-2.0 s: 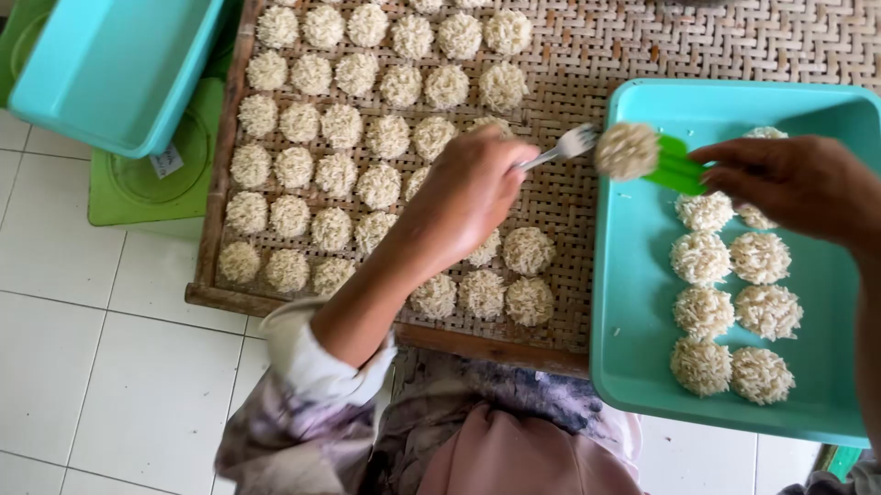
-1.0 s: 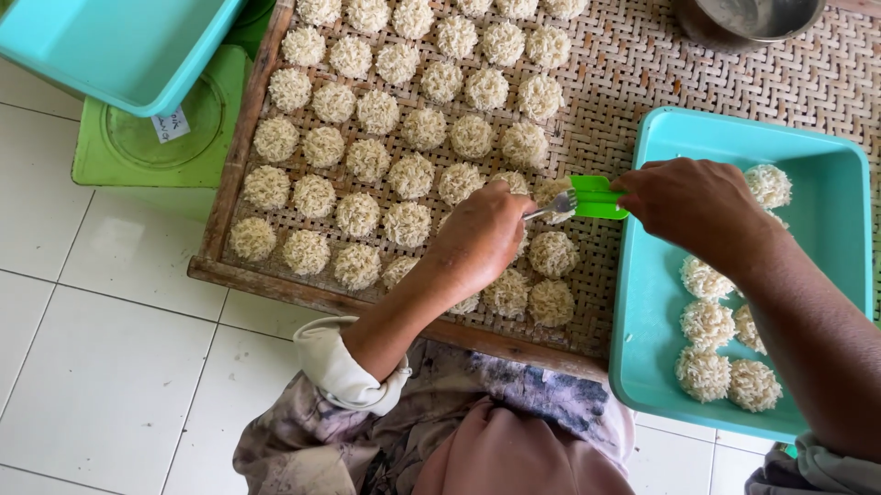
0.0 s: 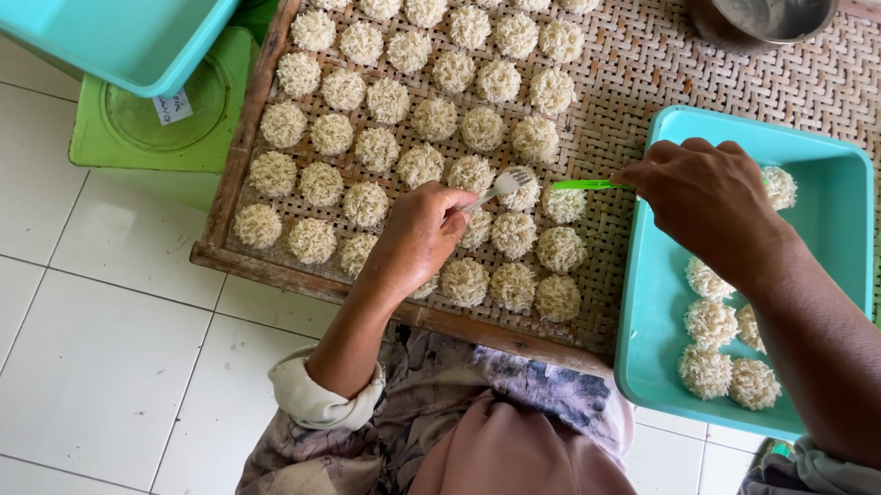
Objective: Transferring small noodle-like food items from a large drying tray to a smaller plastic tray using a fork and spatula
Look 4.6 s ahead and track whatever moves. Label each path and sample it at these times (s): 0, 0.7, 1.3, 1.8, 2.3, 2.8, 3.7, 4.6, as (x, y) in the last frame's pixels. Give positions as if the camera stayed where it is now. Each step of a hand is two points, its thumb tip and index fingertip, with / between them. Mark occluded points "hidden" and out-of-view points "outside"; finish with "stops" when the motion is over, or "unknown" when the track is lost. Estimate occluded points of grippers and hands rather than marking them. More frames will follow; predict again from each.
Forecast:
metal fork: (494, 191) (478, 193) (471, 192) (494, 202) (542, 204) (646, 224) (679, 191) (665, 163)
green plastic spatula: (589, 184) (576, 161) (566, 164) (594, 180) (803, 185) (818, 262) (792, 245) (718, 213)
round white noodle-like cake: (744, 233) (744, 233) (744, 233) (744, 233) (744, 233) (744, 233) (760, 223) (749, 186)
left hand: (462, 219)/(474, 204) (451, 224)/(463, 205) (443, 221)/(452, 202) (465, 231)/(477, 214) (502, 236)/(516, 210) (608, 252)/(623, 227) (642, 217)/(655, 198) (630, 195)/(639, 178)
right hand: (649, 173)/(618, 169) (634, 148)/(602, 146) (631, 157)/(591, 152) (663, 165)/(625, 166) outside/(858, 170) outside/(866, 259) (840, 272)/(828, 246) (768, 248)/(748, 211)

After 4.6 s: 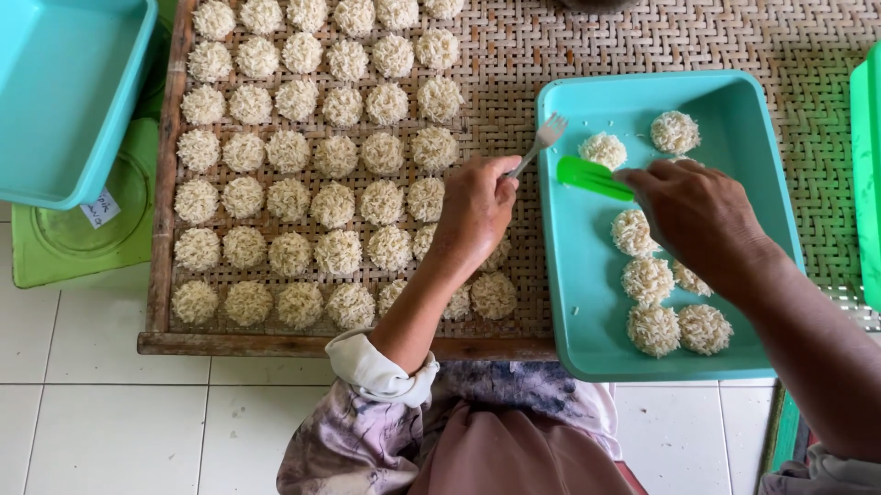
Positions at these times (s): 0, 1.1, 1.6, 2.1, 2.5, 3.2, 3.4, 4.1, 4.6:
metal fork: (535, 147) (526, 158) (530, 163) (527, 163) (523, 160) (528, 166) (528, 166) (541, 172) (549, 196)
green plastic spatula: (600, 180) (643, 163) (647, 165) (637, 148) (641, 154) (669, 111) (644, 143) (647, 166) (670, 157)
round white noodle-like cake: (602, 153) (610, 146) (608, 149) (574, 183) (574, 183) (610, 140) (601, 168) (594, 182) (594, 182)
left hand: (513, 184)/(518, 167) (503, 198)/(508, 175) (509, 201)/(514, 175) (504, 202)/(510, 177) (500, 204)/(507, 179) (504, 206)/(509, 180) (503, 207)/(508, 181) (514, 207)/(520, 186) (524, 217)/(533, 203)
right hand: (652, 202)/(624, 172) (696, 176)/(669, 154) (716, 169)/(678, 154) (686, 141)/(666, 133) (694, 145)/(663, 134) (725, 105)/(699, 92) (697, 139)/(673, 123) (701, 160)/(676, 145) (723, 156)/(708, 145)

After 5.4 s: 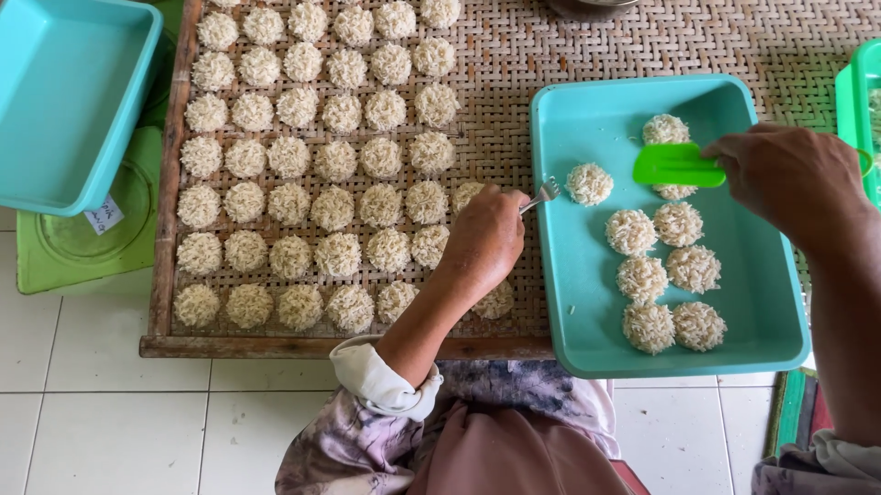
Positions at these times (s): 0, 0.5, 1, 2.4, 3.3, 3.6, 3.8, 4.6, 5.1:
metal fork: (537, 198) (541, 203) (505, 159) (461, 176) (429, 203) (428, 201) (431, 201) (465, 193) (509, 216)
green plastic spatula: (681, 165) (635, 181) (622, 145) (532, 120) (466, 129) (453, 136) (453, 145) (658, 138) (622, 162)
round white noodle-like cake: (589, 184) (587, 184) (578, 136) (466, 162) (475, 157) stops
left hand: (514, 217)/(521, 204) (517, 228)/(525, 214) (474, 185)/(483, 175) (440, 200)/(452, 180) (408, 231)/(418, 213) (406, 227)/(419, 208) (411, 229)/(421, 210) (440, 230)/(453, 213) (480, 247)/(493, 221)
right hand: (737, 151)/(721, 155) (662, 169)/(651, 168) (660, 141)/(639, 131) (579, 90)/(547, 93) (508, 100)/(493, 100) (508, 120)/(469, 119) (513, 130)/(474, 128) (714, 147)/(703, 123) (653, 169)/(651, 162)

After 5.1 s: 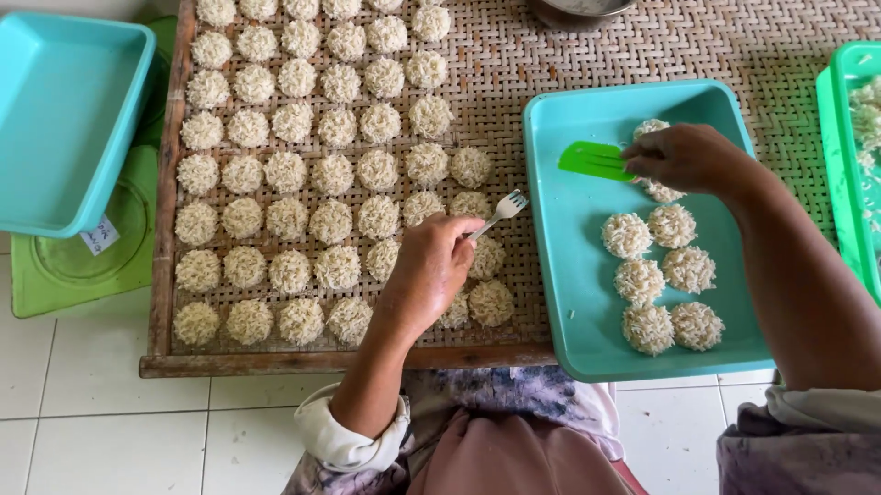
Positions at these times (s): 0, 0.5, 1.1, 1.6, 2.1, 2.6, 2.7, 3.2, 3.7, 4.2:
metal fork: (497, 216) (536, 211) (545, 176) (536, 172) (535, 149) (544, 145) (543, 143) (549, 148) (551, 157) (547, 151)
green plastic spatula: (600, 161) (710, 176) (705, 145) (702, 146) (667, 130) (651, 112) (643, 116) (636, 113) (626, 114) (630, 151)
round white noodle-like cake: (651, 132) (651, 132) (651, 132) (651, 132) (623, 115) (606, 120) (600, 123) (608, 125) (601, 132) (601, 133)
left hand: (470, 248)/(481, 222) (507, 244)/(515, 221) (523, 209)/(526, 186) (514, 205)/(519, 182) (514, 181)/(520, 159) (522, 178)/(529, 158) (523, 176)/(528, 155) (521, 179)/(526, 156) (537, 183)/(540, 163) (535, 176)/(537, 156)
right hand: (630, 166)/(628, 160) (785, 173)/(758, 160) (745, 142)/(741, 149) (750, 141)/(752, 164) (698, 122)/(696, 131) (702, 105)/(681, 108) (693, 100)/(669, 99) (682, 112)/(659, 93) (672, 107)/(647, 95) (684, 137)/(656, 130)

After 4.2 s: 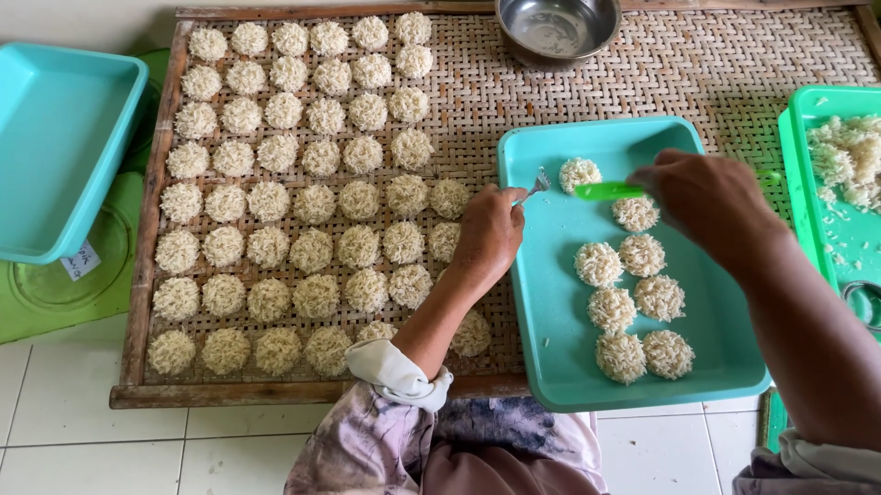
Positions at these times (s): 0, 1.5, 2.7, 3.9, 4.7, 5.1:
metal fork: (531, 190) (499, 189) (500, 198) (498, 206) (380, 125) (384, 135)
green plastic spatula: (611, 191) (588, 160) (608, 162) (569, 202) (490, 116) (478, 123)
round white noodle-like cake: (580, 176) (552, 206) (552, 206) (533, 203) (454, 126) (449, 142)
left hand: (519, 213)/(522, 195) (484, 213)/(487, 194) (484, 220)/(488, 203) (482, 228)/(490, 213) (369, 160)/(372, 136) (368, 160)/(377, 138)
right hand: (662, 179)/(636, 172) (635, 138)/(608, 139) (657, 161)/(635, 143) (581, 203)/(580, 201) (501, 110)/(497, 112) (487, 121)/(487, 112)

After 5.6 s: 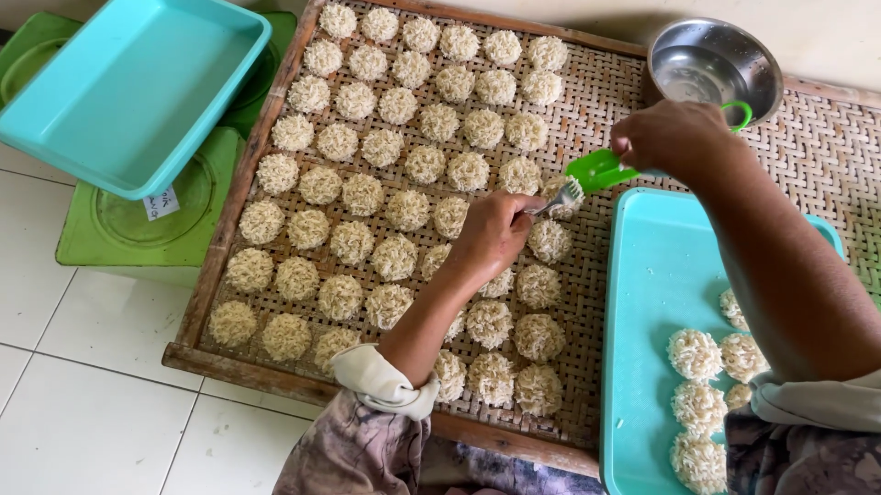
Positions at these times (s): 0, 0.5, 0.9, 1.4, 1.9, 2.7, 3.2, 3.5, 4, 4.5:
metal fork: (553, 201) (491, 177) (467, 186) (481, 205) (476, 202) (484, 206) (486, 208) (507, 212) (628, 274) (646, 267)
green plastic spatula: (604, 169) (567, 165) (567, 159) (520, 160) (581, 172) (605, 174) (594, 161) (654, 139) (838, 352) (818, 320)
left hand: (527, 222)/(539, 206) (469, 205)/(477, 183) (449, 211)/(454, 188) (464, 229)/(473, 208) (459, 223)/(468, 204) (465, 227)/(473, 208) (467, 230)/(475, 210) (482, 239)/(492, 215) (597, 290)/(610, 272) (617, 290)/(632, 270)
right hand: (631, 157)/(625, 150) (611, 143)/(581, 139) (608, 118)/(578, 124) (556, 131)/(547, 137) (624, 151)/(597, 144) (653, 158)/(637, 160) (639, 144)/(618, 143) (712, 150)/(688, 131) (879, 369)/(878, 356) (855, 325)/(855, 319)

